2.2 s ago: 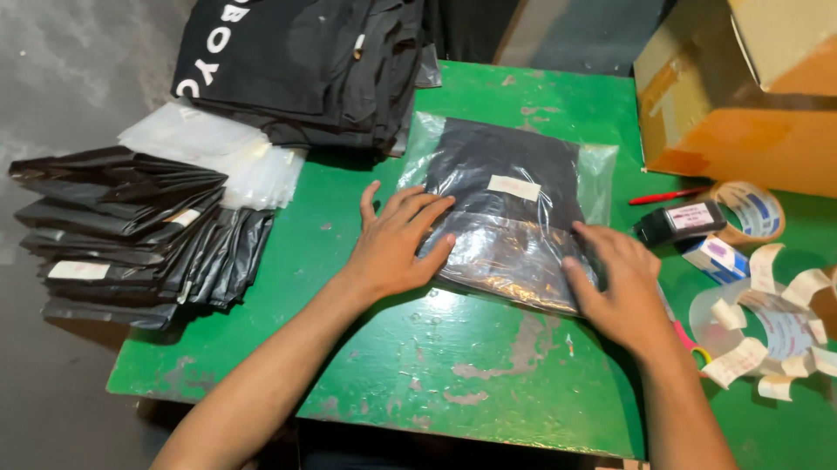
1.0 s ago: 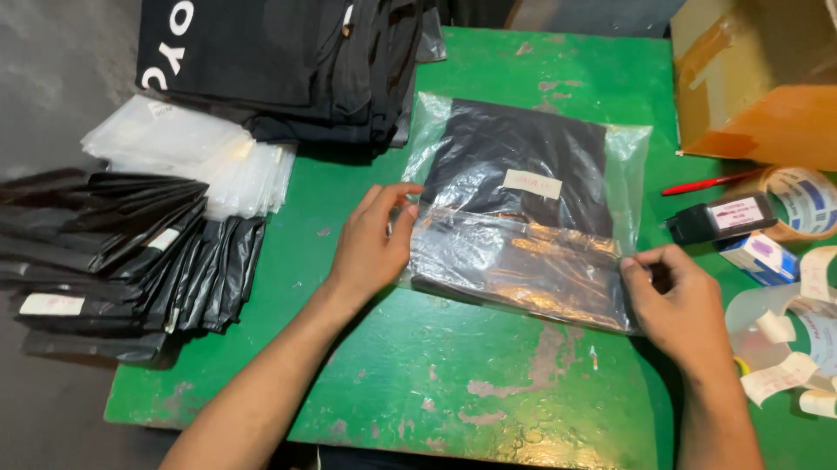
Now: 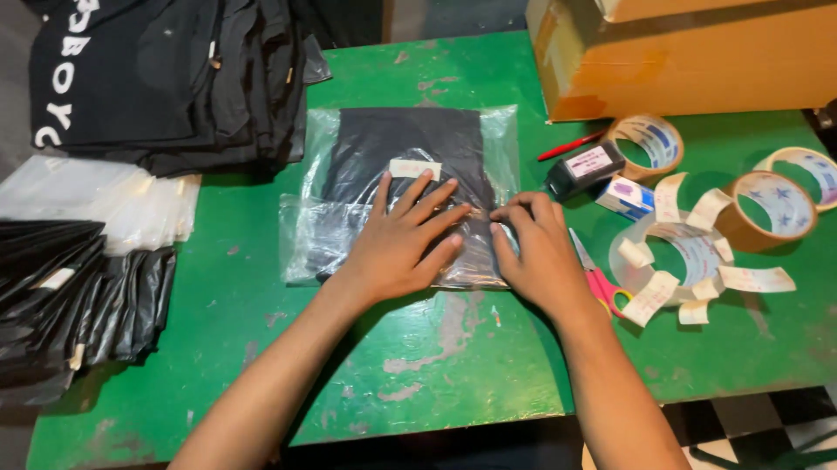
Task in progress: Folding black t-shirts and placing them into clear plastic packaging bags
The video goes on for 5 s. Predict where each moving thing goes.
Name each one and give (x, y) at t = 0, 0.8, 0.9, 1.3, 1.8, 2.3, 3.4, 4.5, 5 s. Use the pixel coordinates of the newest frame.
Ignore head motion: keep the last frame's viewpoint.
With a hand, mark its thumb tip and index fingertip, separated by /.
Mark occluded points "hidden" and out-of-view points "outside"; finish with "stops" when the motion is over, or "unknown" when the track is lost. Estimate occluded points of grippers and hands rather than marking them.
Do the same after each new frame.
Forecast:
left hand: (456, 241)/(463, 211) (604, 267)/(630, 222) (608, 267)/(637, 219) (608, 274)/(621, 245) (598, 284)/(603, 267) (312, 248)/(323, 207) (292, 259)/(307, 269) (387, 219)/(395, 202) (410, 204)/(405, 159)
right hand: (493, 232)/(492, 219) (531, 243)/(538, 213) (533, 242)/(539, 211) (522, 233)/(523, 202) (509, 225)/(508, 191) (502, 241)/(494, 233) (522, 243)/(522, 231) (481, 224)/(481, 214) (479, 232)/(484, 217)

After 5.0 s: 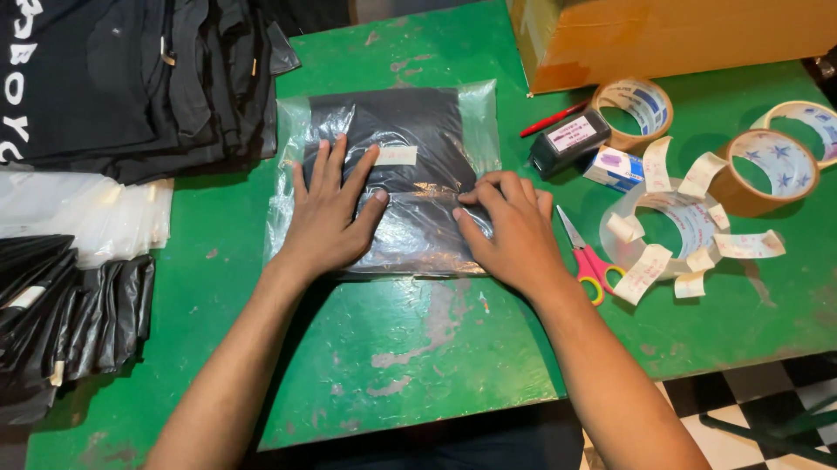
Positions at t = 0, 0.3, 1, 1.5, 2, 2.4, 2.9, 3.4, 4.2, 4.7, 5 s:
clear tape roll with labels stuck on it: (662, 230) (662, 230) (662, 230) (662, 230) (662, 230) (662, 230) (662, 230) (640, 263) (628, 258) (629, 255) (632, 252)
left hand: (386, 196)/(378, 148) (386, 196)/(379, 149) (388, 197)/(379, 149) (389, 198)/(378, 149) (549, 232)/(590, 186) (647, 242)/(705, 205) (722, 226)/(751, 214) (724, 232)/(699, 215) (707, 212)/(679, 194) (705, 208)/(691, 198) (718, 213)/(695, 201)

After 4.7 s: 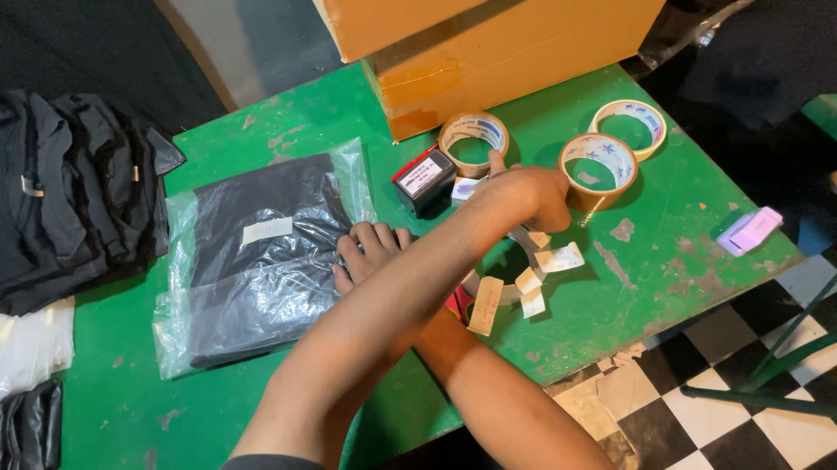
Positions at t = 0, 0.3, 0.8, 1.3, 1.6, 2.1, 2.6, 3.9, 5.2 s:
clear tape roll with labels stuck on it: (510, 261) (508, 259) (508, 259) (501, 255) (504, 253) (508, 246) (493, 243) (493, 248) (498, 247)
small white label sticker: (453, 261) (453, 261) (453, 261) (453, 261) (453, 261) (453, 261) (453, 261) (442, 271) (191, 275)
left hand: (550, 208)/(550, 199) (555, 212)/(550, 201) (555, 215)/(549, 205) (559, 193)/(564, 208) (561, 192)/(573, 202) (573, 174)/(572, 179) (430, 283)/(441, 268) (450, 282)/(442, 269) (210, 281)/(200, 250)
right hand: (338, 266)/(348, 256) (339, 267)/(348, 256) (339, 264)/(350, 257) (332, 262)/(353, 255) (330, 264)/(349, 255) (329, 264)/(345, 254) (327, 256)/(348, 242) (338, 264)/(348, 249) (238, 248)/(239, 230)

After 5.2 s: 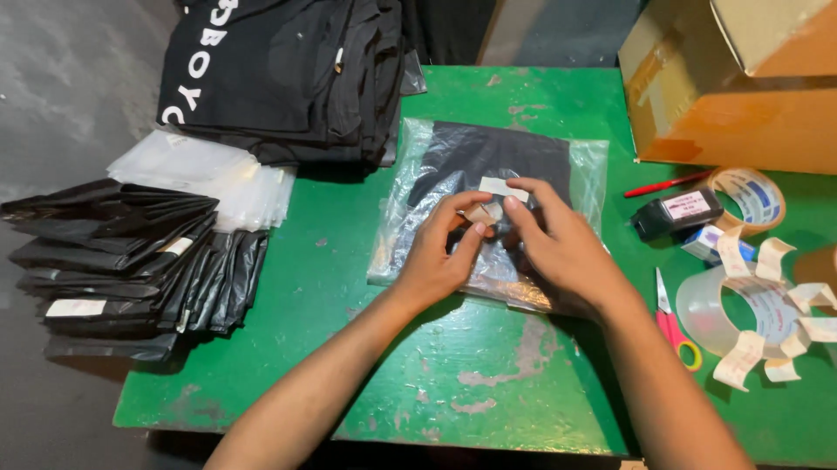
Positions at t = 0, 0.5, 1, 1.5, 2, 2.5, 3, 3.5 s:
small white label sticker: (483, 213) (501, 231) (498, 221) (504, 215) (491, 217) stops
left hand: (479, 224)/(489, 193) (487, 239)/(497, 231) (465, 239)/(472, 221) (494, 233)/(472, 226) (480, 222)/(469, 224) (470, 220)/(459, 227) (469, 222)/(452, 225) (461, 222)/(459, 216)
right hand: (513, 205)/(505, 187) (508, 224)/(501, 210) (513, 221)/(518, 197) (508, 214)/(526, 202) (502, 216)/(524, 204) (502, 217)/(519, 197) (504, 218)/(519, 196) (517, 233)/(506, 229)

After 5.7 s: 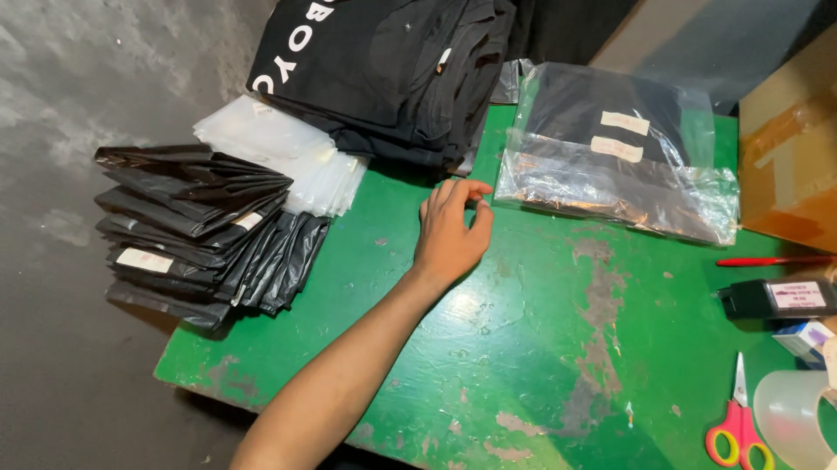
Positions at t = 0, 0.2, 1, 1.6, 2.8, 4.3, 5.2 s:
empty clear plastic bag: (272, 146) (272, 146) (272, 146) (272, 146) (500, 227) (512, 215) (547, 212)
left hand: (483, 210)/(486, 197) (484, 209)/(486, 195) (473, 210)/(477, 197) (363, 186)/(381, 173) (451, 216)/(461, 203) (456, 236)/(453, 227) (448, 217)/(433, 224)
right hand: (175, 2)/(221, 69) (315, 81)/(330, 120) (625, 446)/(608, 433) (334, 202)/(320, 187) (607, 209)/(570, 237) (561, 218)/(595, 186) (654, 223)/(665, 202)

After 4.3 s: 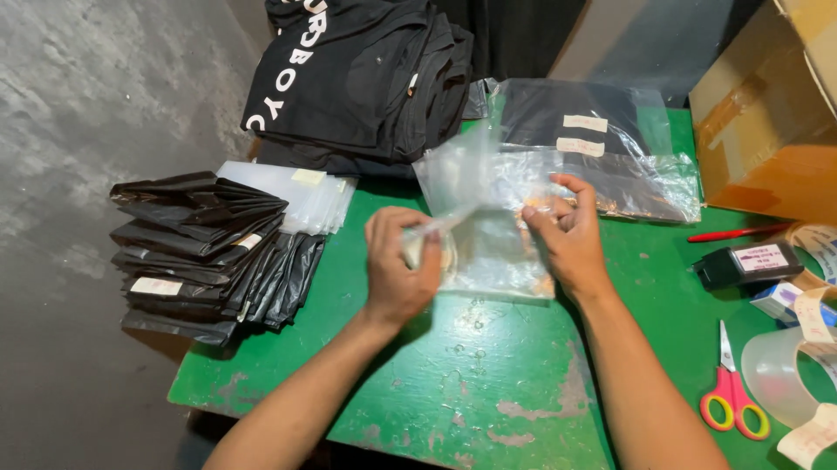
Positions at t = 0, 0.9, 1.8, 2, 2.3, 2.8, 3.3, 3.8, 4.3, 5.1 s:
empty clear plastic bag: (484, 215) (518, 210) (528, 202) (530, 215) (520, 242) (485, 296) (483, 294) (522, 271) (454, 153) (467, 251)
left hand: (431, 236)/(427, 228) (426, 223)/(414, 232) (378, 186)/(392, 182) (400, 200)/(409, 190) (403, 205)/(409, 199) (381, 194)/(387, 191) (396, 212)/(380, 164) (431, 239)/(442, 200) (435, 235)/(379, 179) (339, 189)/(351, 170)
right hand: (528, 213)/(556, 181) (616, 210)/(623, 190) (667, 217)/(671, 208) (692, 222)/(662, 229) (664, 225)/(570, 256) (555, 228)/(527, 210) (586, 223)/(581, 218) (617, 213)/(646, 168) (493, 265)/(505, 188) (503, 279)/(500, 277)

